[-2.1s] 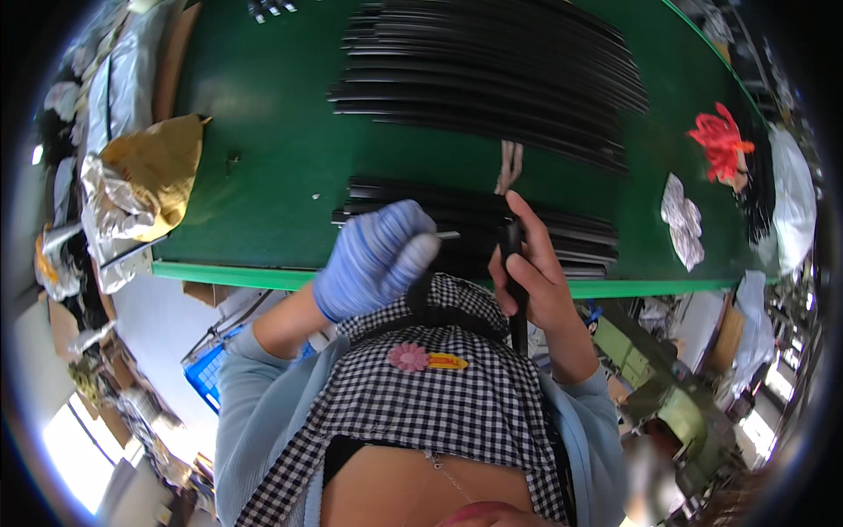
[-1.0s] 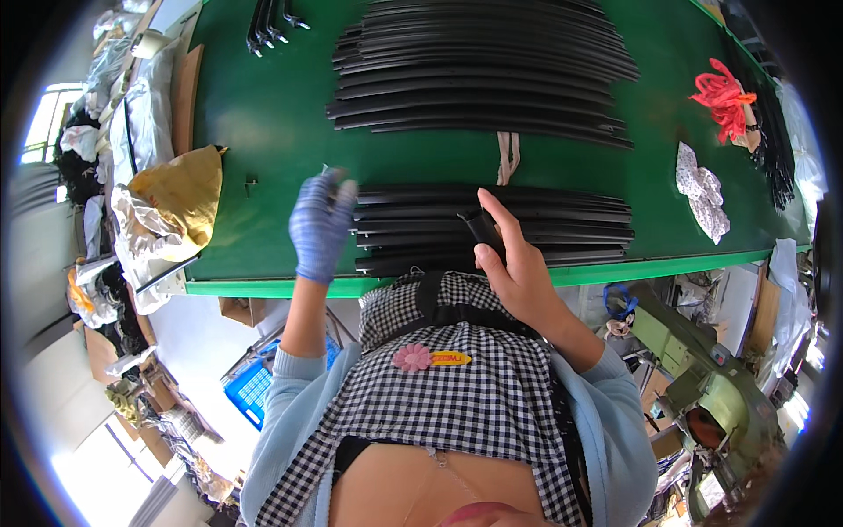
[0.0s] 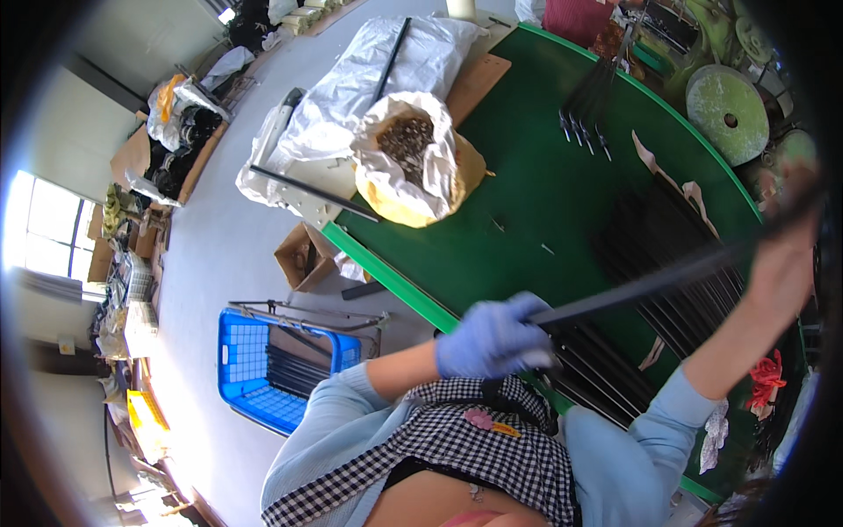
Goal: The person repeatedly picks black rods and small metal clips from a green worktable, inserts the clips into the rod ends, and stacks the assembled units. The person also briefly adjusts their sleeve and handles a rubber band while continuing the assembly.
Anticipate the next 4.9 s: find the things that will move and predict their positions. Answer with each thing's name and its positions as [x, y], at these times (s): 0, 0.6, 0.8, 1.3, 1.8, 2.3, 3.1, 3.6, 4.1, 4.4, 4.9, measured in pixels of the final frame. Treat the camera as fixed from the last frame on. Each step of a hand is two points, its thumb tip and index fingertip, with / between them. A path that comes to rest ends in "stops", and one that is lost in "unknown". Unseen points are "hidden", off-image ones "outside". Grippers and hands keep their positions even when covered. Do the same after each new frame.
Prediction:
black rod: [665, 278] [364, 93] [385, 69] [395, 56] stops
black rod: hidden hidden hidden [639, 325] [639, 325] [635, 328] [649, 376] [651, 419] [657, 415] [650, 414] [628, 377]
small metal spring clip: hidden hidden hidden [553, 355] [612, 376] [593, 287] [632, 343] [629, 366] [624, 390] [621, 405] hidden
left hand: [542, 360]/[537, 346] [358, 99]/[360, 110] [372, 75]/[379, 80] [565, 341]/[560, 352] [607, 366]/[608, 366] [596, 277]/[589, 279] [630, 351]/[634, 331] [618, 387]/[621, 382] [620, 389]/[630, 375] [616, 416]/[619, 401] [559, 299]/[554, 299]

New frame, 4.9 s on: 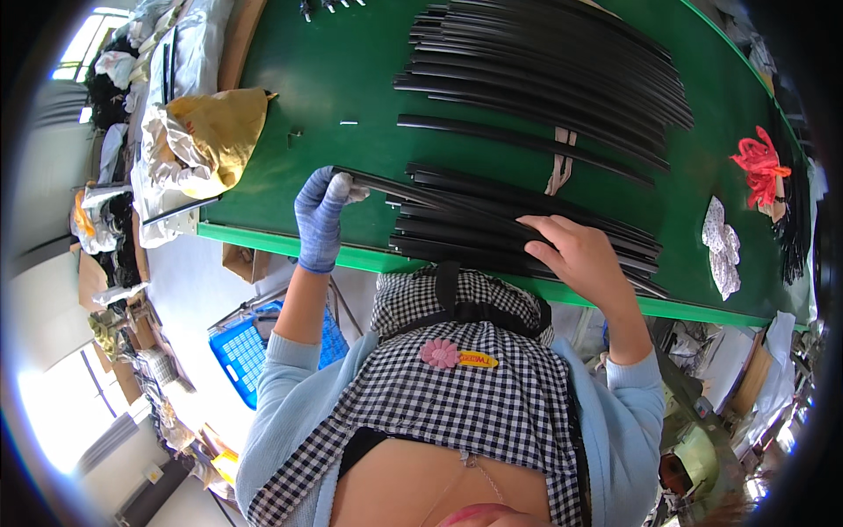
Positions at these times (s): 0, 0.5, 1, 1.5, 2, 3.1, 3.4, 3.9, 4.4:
black rod: [494, 217] [514, 241] [555, 240] [555, 240] hidden hidden hidden hidden hidden
black rod: [533, 142] [533, 142] [533, 142] [533, 142] [514, 158] [510, 225] [519, 207] [518, 222] [539, 203]
small metal spring clip: [294, 134] [291, 143] [455, 238] [432, 188] [350, 153] [395, 172] [413, 180] [392, 170] [378, 163]
left hand: [331, 174]/[344, 175] [294, 150]/[283, 150] [457, 229]/[462, 222] [419, 182]/[436, 179] [336, 155]/[341, 141] [365, 198]/[425, 184] [364, 190]/[390, 161] [356, 186]/[359, 221] [334, 174]/[339, 165]
right hand: [527, 250]/[525, 219] [521, 247]/[517, 220] [465, 243]/[472, 229] [482, 171]/[491, 150] [500, 168]/[506, 146] [538, 250]/[546, 216] [543, 241]/[548, 215] [536, 242]/[535, 218] [528, 210]/[525, 189]

